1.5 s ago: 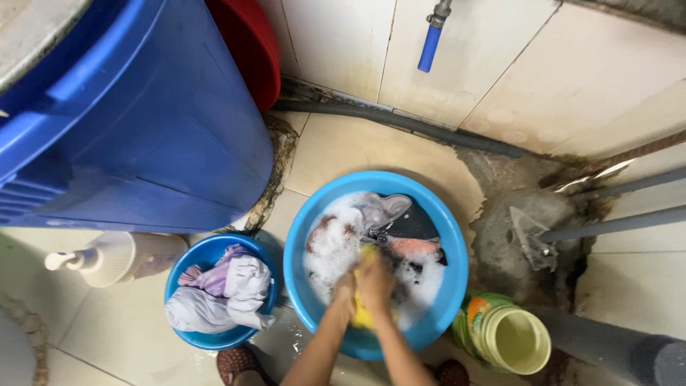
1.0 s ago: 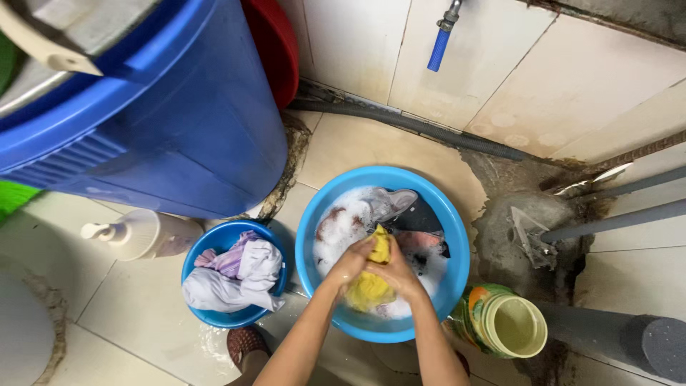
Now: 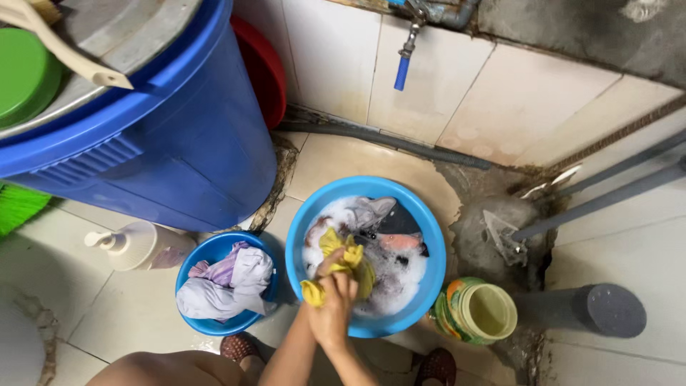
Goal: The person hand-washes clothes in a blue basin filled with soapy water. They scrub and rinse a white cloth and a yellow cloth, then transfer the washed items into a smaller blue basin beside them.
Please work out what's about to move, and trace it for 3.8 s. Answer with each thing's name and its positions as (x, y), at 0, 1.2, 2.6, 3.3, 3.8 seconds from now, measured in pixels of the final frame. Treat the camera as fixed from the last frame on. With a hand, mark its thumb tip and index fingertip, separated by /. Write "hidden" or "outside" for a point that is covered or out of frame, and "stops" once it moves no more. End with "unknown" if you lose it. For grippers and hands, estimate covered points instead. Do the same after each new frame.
yellow cloth: (345, 266) (361, 247) (352, 251) (345, 258) (343, 242)
left hand: (348, 255)/(355, 251) (338, 248)/(344, 241) (339, 243)/(363, 247) (349, 252)/(358, 253) (347, 255)/(352, 230)
right hand: (341, 268)/(353, 254) (402, 241)/(393, 237) (348, 248)/(365, 236) (342, 262)/(346, 257) (413, 247)/(403, 242)

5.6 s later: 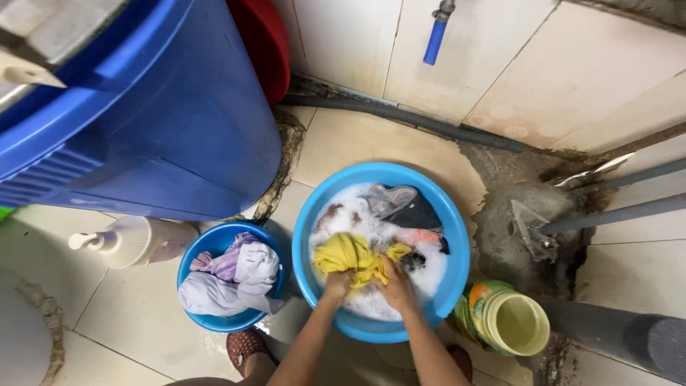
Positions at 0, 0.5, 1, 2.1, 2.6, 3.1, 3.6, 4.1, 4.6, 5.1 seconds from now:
yellow cloth: (356, 258) (356, 260) (350, 262) (345, 257) (357, 264) (366, 269) (366, 274) (366, 266) (362, 269) (360, 273)
left hand: (359, 266)/(356, 273) (360, 258)/(354, 263) (355, 250)/(363, 253) (356, 258)/(372, 263) (356, 262)/(368, 263) (374, 270)/(389, 276) (374, 276)/(386, 283) (370, 264)/(373, 268) (340, 260)/(369, 255) (339, 268)/(369, 265)
right hand: (379, 274)/(387, 249) (378, 264)/(392, 262) (361, 258)/(370, 251) (356, 273)/(362, 266) (376, 244)/(392, 228) (424, 254)/(420, 251) (478, 304)/(477, 307) (490, 302)/(489, 305) (380, 297)/(376, 290) (387, 269)/(376, 264)

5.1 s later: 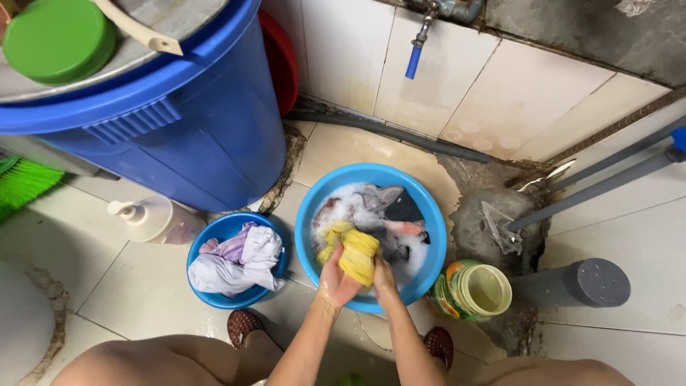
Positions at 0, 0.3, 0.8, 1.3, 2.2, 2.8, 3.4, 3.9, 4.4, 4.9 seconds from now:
yellow cloth: (353, 252) (355, 263) (345, 235) (339, 241) (340, 241) (345, 242) (358, 253) (366, 247) (376, 243) (358, 250)
left hand: (335, 241)/(360, 238) (330, 244)/(358, 241) (349, 224)/(361, 227) (342, 225)/(368, 237) (348, 233)/(362, 232) (356, 241)/(371, 237) (371, 255)/(383, 255) (357, 243)/(371, 238) (342, 238)/(366, 249) (367, 247)/(374, 249)
right hand: (376, 252)/(367, 250) (385, 250)/(361, 255) (344, 254)/(350, 255) (335, 251)/(343, 237) (336, 259)/(342, 253) (355, 246)/(359, 244) (385, 228)/(390, 230) (401, 228)/(394, 232) (390, 235)/(383, 225) (383, 228)/(388, 234)

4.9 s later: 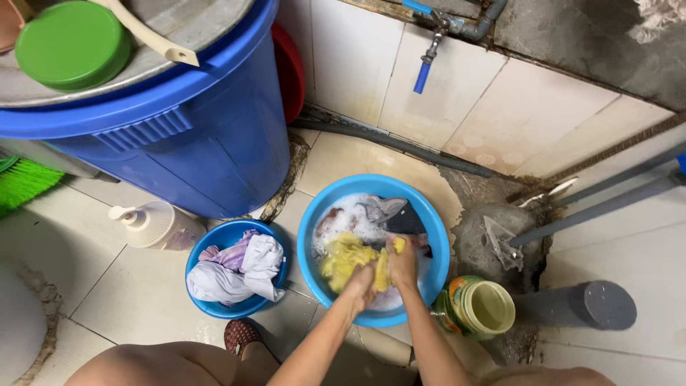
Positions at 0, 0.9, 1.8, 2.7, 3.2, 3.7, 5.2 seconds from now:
left hand: (365, 259)/(372, 260) (365, 254)/(369, 261) (351, 259)/(355, 261) (357, 239)/(365, 249) (355, 248)/(366, 258) (351, 250)/(365, 261) (354, 241)/(362, 248)
right hand: (382, 240)/(386, 246) (370, 250)/(372, 253) (387, 259)/(400, 256) (346, 281)/(354, 270) (359, 273)/(362, 263) (355, 275)/(360, 269) (357, 263)/(364, 254)

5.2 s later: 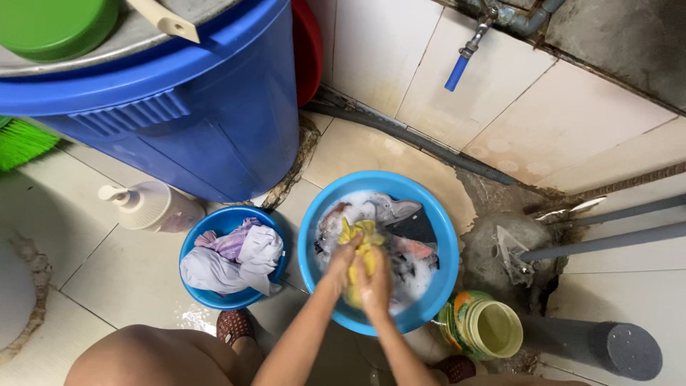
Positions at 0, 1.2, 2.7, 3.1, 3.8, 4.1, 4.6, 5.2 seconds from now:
yellow cloth: (361, 255) (372, 260) (382, 275) (376, 265) (367, 290) (363, 288) (375, 283) (376, 289)
left hand: (361, 237)/(369, 244) (354, 232)/(370, 235) (360, 252)/(374, 260) (349, 251)/(340, 246) (352, 257)/(344, 254) (353, 257)/(359, 255) (351, 252)/(363, 257) (363, 263)/(356, 255)
right hand: (364, 263)/(371, 254) (372, 249)/(370, 235) (370, 260)/(373, 259) (412, 229)/(417, 232) (373, 267)/(378, 260) (329, 284)/(334, 274) (346, 274)/(349, 264) (379, 257)/(382, 257)

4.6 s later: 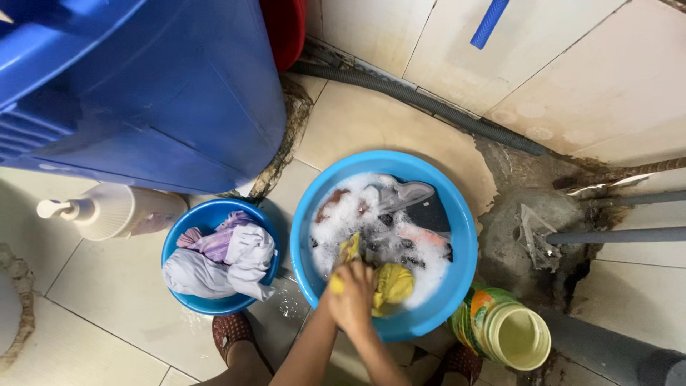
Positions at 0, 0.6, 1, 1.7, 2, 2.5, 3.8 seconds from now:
yellow cloth: (378, 281) (379, 281) (385, 282) (370, 279) (368, 281) (419, 247) (366, 253)
left hand: (352, 244)/(365, 248) (365, 252)/(357, 242) (362, 251)/(372, 252) (349, 247)/(349, 249) (353, 252)/(350, 250) (374, 259)/(404, 259) (366, 239)/(383, 245)
right hand: (346, 274)/(349, 263) (383, 248)/(386, 246) (353, 249)/(352, 255) (369, 248)/(382, 239) (370, 262)/(375, 243) (424, 228)/(428, 214) (377, 266)/(379, 253)

